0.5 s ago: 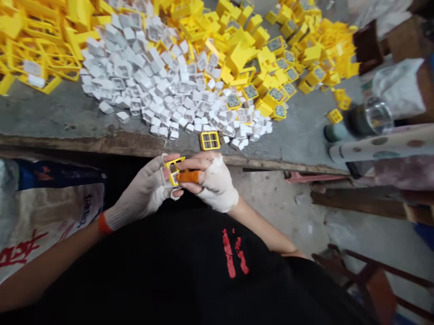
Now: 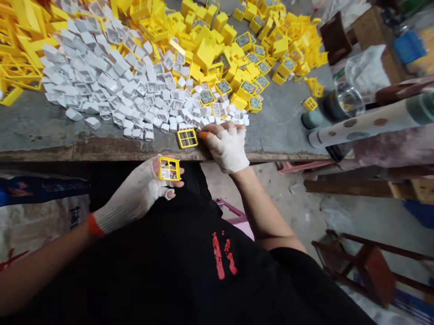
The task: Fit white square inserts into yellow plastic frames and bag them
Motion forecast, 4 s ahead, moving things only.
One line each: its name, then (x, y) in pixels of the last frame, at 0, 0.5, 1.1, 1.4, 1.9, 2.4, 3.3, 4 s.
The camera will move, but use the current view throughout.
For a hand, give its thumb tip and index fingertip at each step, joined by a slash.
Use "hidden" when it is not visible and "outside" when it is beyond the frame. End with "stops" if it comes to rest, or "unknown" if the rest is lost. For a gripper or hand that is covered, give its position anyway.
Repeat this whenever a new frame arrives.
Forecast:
yellow four-cell frame: (169, 169) (186, 171) (185, 177) (184, 169) (191, 167) (192, 165) (188, 165) (174, 165)
white square insert: (165, 172) (183, 176) (182, 182) (180, 174) (186, 169) (188, 167) (184, 170) (171, 170)
white square insert: hidden (192, 166) (189, 172) (189, 165) (195, 165) (196, 161) (192, 161) (176, 161)
white square insert: hidden hidden (218, 139) (214, 138) (210, 145) (208, 149) (189, 160) (167, 160)
white square insert: hidden hidden hidden hidden hidden hidden (224, 144) (178, 168)
left hand: (173, 165)/(173, 160) (186, 165)/(187, 157) (188, 173)/(191, 166) (190, 165)/(188, 160) (187, 158)/(195, 160) (187, 155)/(195, 159) (193, 158)/(190, 158) (175, 159)/(173, 154)
right hand: (205, 137)/(196, 135) (194, 170)/(191, 167) (198, 177)/(192, 169) (218, 141)/(215, 136) (211, 148)/(210, 145) (207, 152)/(205, 148) (216, 145)/(218, 138) (197, 166)/(193, 158)

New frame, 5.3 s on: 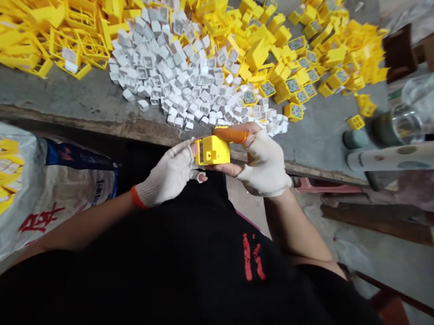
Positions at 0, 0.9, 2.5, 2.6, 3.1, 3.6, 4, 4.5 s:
yellow four-cell frame: (201, 152) (189, 160) hidden hidden hidden hidden hidden hidden
yellow four-cell frame: (221, 131) (221, 131) (196, 161) (181, 176) (155, 156) (177, 169) (168, 166) (173, 168)
yellow box-shaped housing: (216, 151) (201, 156) hidden hidden hidden hidden hidden hidden
white square insert: hidden hidden hidden hidden hidden (182, 166) (171, 169) (175, 159)
left hand: (206, 143)/(204, 145) (202, 169)/(203, 148) unknown
right hand: (206, 170)/(207, 139) (211, 166)/(205, 147) (198, 166)/(200, 165) (190, 188)/(192, 180) (189, 124)/(189, 126) (176, 160)/(180, 164) (174, 161)/(177, 164) (170, 169)/(174, 162)

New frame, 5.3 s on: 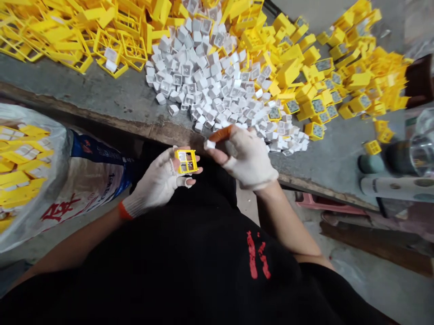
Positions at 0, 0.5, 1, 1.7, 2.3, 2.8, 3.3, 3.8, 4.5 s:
yellow four-cell frame: (186, 162) (199, 173) (193, 169) (203, 163) (237, 160) (238, 161) (238, 163) (234, 163) (223, 170)
white square insert: (182, 156) (196, 167) (189, 163) (200, 157) (235, 154) (236, 155) (234, 157) (231, 157) (229, 163)
white square insert: (210, 144) (203, 157) (196, 171) (208, 160) (242, 157) (242, 158) (242, 158) (239, 159) hidden
white square insert: hidden hidden hidden hidden (252, 156) (249, 163) (234, 167) (229, 166) (223, 170)
white square insert: hidden hidden hidden hidden hidden hidden hidden (252, 160) (224, 176)
left hand: (187, 157)/(187, 151) (199, 169)/(201, 165) (192, 164)/(197, 161) (210, 164)/(205, 153) (252, 157)/(233, 152) (250, 158)/(233, 153) (251, 162)/(230, 153) (246, 160)/(230, 153) (239, 168)/(230, 168)
right hand: (202, 147)/(205, 144) (200, 172)/(196, 166) (200, 172)/(192, 164) (242, 160)/(235, 152) (255, 160)/(254, 153) (249, 165)/(244, 161) (264, 153)/(255, 143) (259, 162)/(248, 157) (231, 186)/(215, 178)

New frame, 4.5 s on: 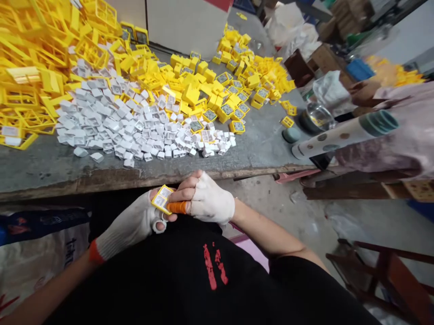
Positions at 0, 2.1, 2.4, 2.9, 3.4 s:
yellow four-cell frame: (163, 200) (139, 203) (144, 197) (146, 200) (145, 206)
yellow box-shaped housing: hidden (171, 184) (158, 192) (157, 197) (160, 201)
left hand: (171, 194)/(169, 195) (134, 202)/(141, 190) (137, 193)/(149, 184) (151, 194)/(154, 186) (154, 203)/(160, 190)
right hand: (178, 211)/(163, 209) (170, 192)/(161, 170) (156, 208)/(142, 178) (156, 215)/(140, 188) (158, 219)/(143, 191)

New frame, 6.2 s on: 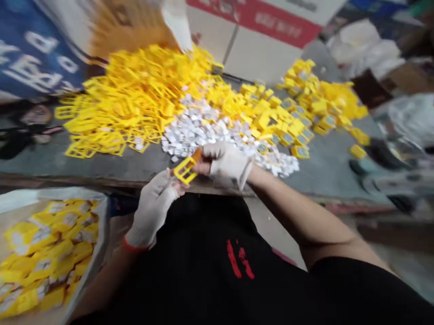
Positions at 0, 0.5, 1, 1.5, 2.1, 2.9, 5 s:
yellow four-cell frame: (186, 171) (218, 210) (229, 201) (220, 212) (216, 204) (211, 204) (219, 195)
white square insert: hidden hidden (236, 182) (222, 208) (216, 199) (214, 200) (222, 192)
white square insert: hidden hidden hidden hidden (223, 209) (207, 207) (216, 199)
white square insert: hidden hidden hidden hidden hidden (225, 183) (216, 192)
left hand: (181, 183)/(182, 175) (226, 211)/(208, 216) (234, 199)/(220, 196) (221, 210)/(218, 202) (219, 213)/(212, 197) (206, 196)/(211, 194) (224, 192)/(214, 186)
right hand: (185, 173)/(196, 168) (229, 191)/(227, 189) (234, 181)/(234, 179) (233, 185)/(230, 182) (222, 209)/(229, 208) (223, 187)/(220, 183) (296, 150)/(302, 143)

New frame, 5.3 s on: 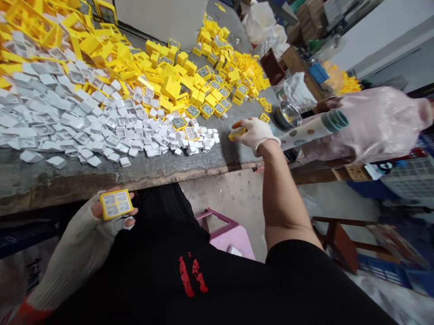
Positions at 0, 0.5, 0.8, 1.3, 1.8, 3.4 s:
yellow four-cell frame: hidden hidden hidden (130, 214) (121, 224) hidden
yellow box-shaped housing: (237, 134) (236, 139) (238, 144) (143, 211) (135, 217) hidden
right hand: (231, 137)/(230, 128) (233, 148)/(232, 130) (232, 152)/(235, 131) (144, 234)/(126, 201) (131, 242)/(114, 210) unknown

